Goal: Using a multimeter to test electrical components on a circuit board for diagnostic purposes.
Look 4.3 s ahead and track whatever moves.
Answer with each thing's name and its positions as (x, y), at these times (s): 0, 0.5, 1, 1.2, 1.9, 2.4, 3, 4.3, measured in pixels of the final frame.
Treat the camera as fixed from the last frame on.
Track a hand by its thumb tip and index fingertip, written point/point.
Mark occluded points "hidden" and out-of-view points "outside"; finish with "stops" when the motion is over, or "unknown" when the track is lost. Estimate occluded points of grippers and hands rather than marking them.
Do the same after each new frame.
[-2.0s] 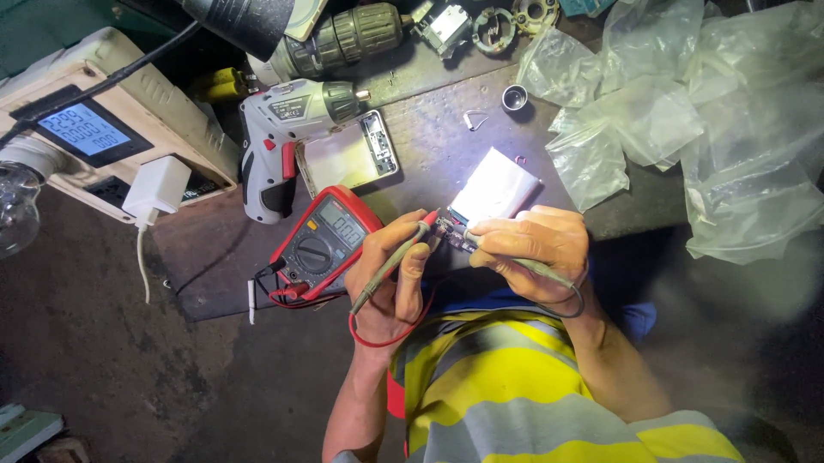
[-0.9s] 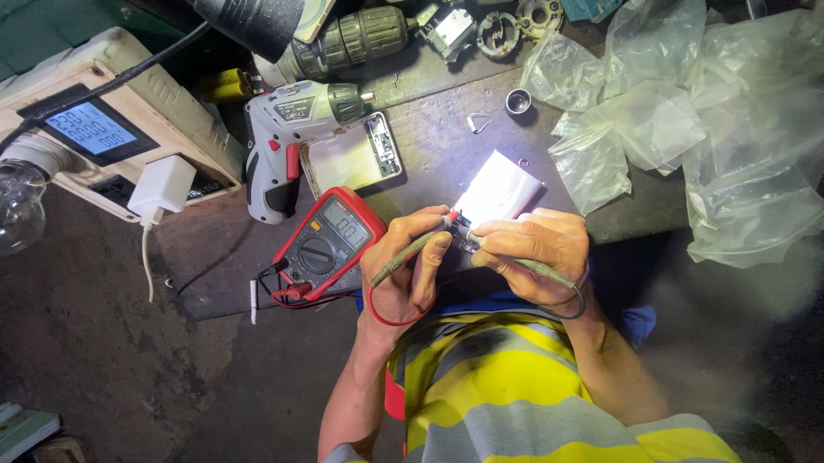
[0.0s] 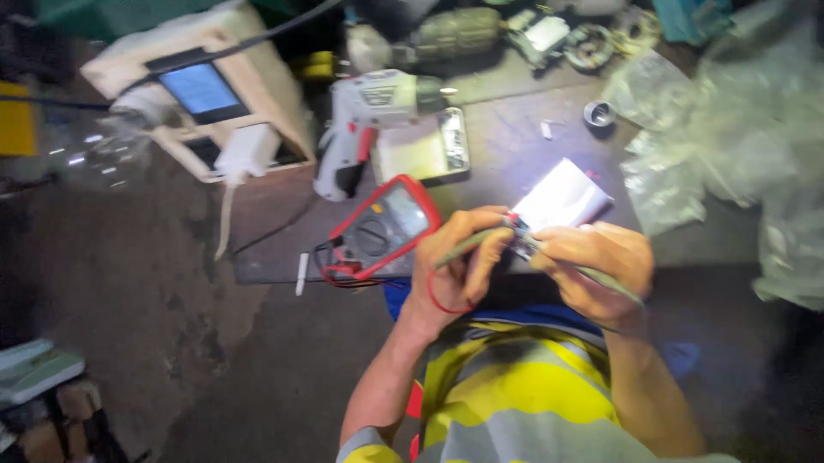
red-tipped multimeter probe: (474, 240) (471, 243) (477, 244) (478, 244) (473, 245) (474, 245) (475, 245) (461, 271)
left hand: (504, 235)/(506, 223) (508, 234)/(506, 221) (510, 233)/(509, 221) (509, 232)/(509, 221) (502, 234)/(506, 225) (503, 234)/(508, 224) (504, 233)/(508, 224) (487, 263)/(485, 239)

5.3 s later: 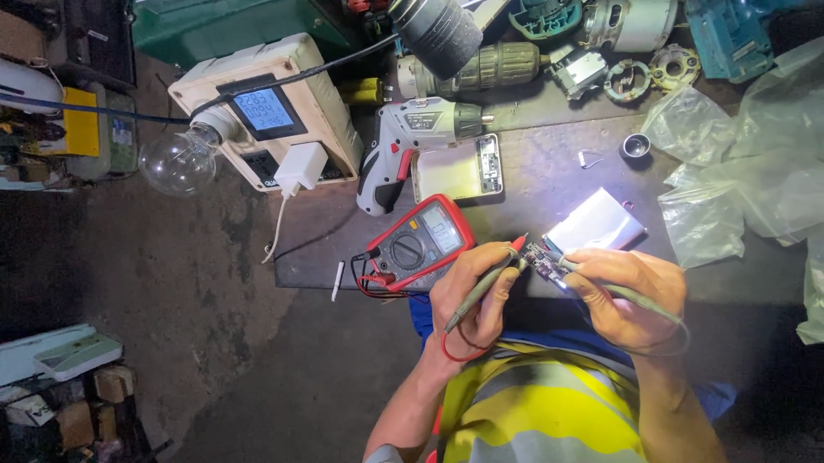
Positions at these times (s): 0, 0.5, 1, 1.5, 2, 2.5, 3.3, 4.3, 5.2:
red-tipped multimeter probe: (484, 283) (480, 280) (481, 286) (482, 286) (484, 285) (485, 287) (487, 288) (462, 302) (464, 301)
black-tipped multimeter probe: (618, 291) (619, 288) (620, 288) (620, 288) (619, 289) (620, 291) (621, 292) (653, 297) (659, 297)
left hand: (508, 276)/(507, 256) (513, 266)/(512, 249) (510, 274)/(509, 258) (514, 273)/(514, 261) (516, 274)/(514, 261) (512, 277)/(513, 264) (511, 277)/(512, 263) (486, 294)/(485, 275) (489, 290)/(488, 272)
right hand: (569, 276)/(579, 268) (566, 272)/(577, 275) (568, 270)/(577, 273) (568, 268)/(574, 274) (563, 270)/(573, 275) (566, 277)/(577, 271) (567, 277)/(578, 268) (594, 283)/(608, 272) (615, 283)/(629, 272)

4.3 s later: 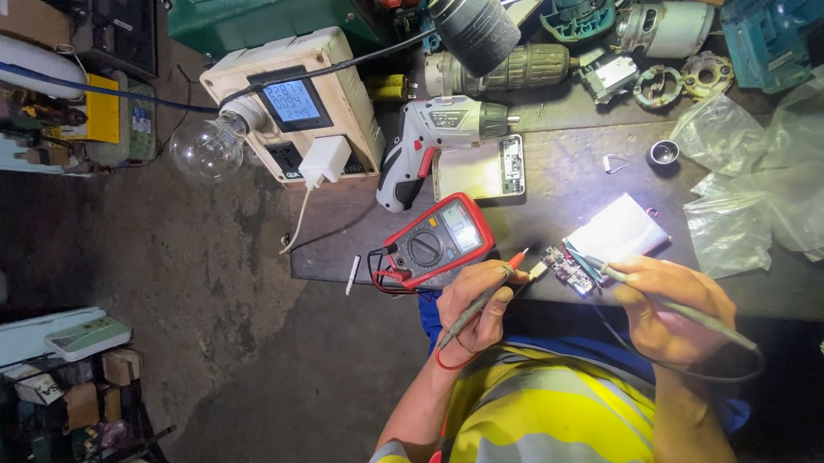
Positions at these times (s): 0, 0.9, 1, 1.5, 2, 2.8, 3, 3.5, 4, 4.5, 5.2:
red-tipped multimeter probe: (479, 302) (481, 301) (480, 301) (479, 301) (484, 298) (500, 291) stops
black-tipped multimeter probe: (675, 306) (680, 306) (681, 306) (683, 306) (700, 304) (676, 306) (676, 307) (670, 307) (666, 305) (656, 300) (642, 298)
left hand: (504, 295)/(504, 276) (507, 292)/(507, 273) (506, 291)/(507, 274) (506, 291)/(508, 273) (509, 293)/(511, 274) (532, 281)/(527, 267) stops
right hand: (614, 289)/(628, 279) (635, 291)/(649, 280) (635, 290)/(650, 281) (639, 289)/(653, 281) (660, 278)/(669, 281) (628, 295)/(644, 284) (630, 298)/(643, 284) (618, 298)/(632, 287) (603, 291)/(614, 281) (595, 288)/(607, 280) (583, 278)/(595, 278)

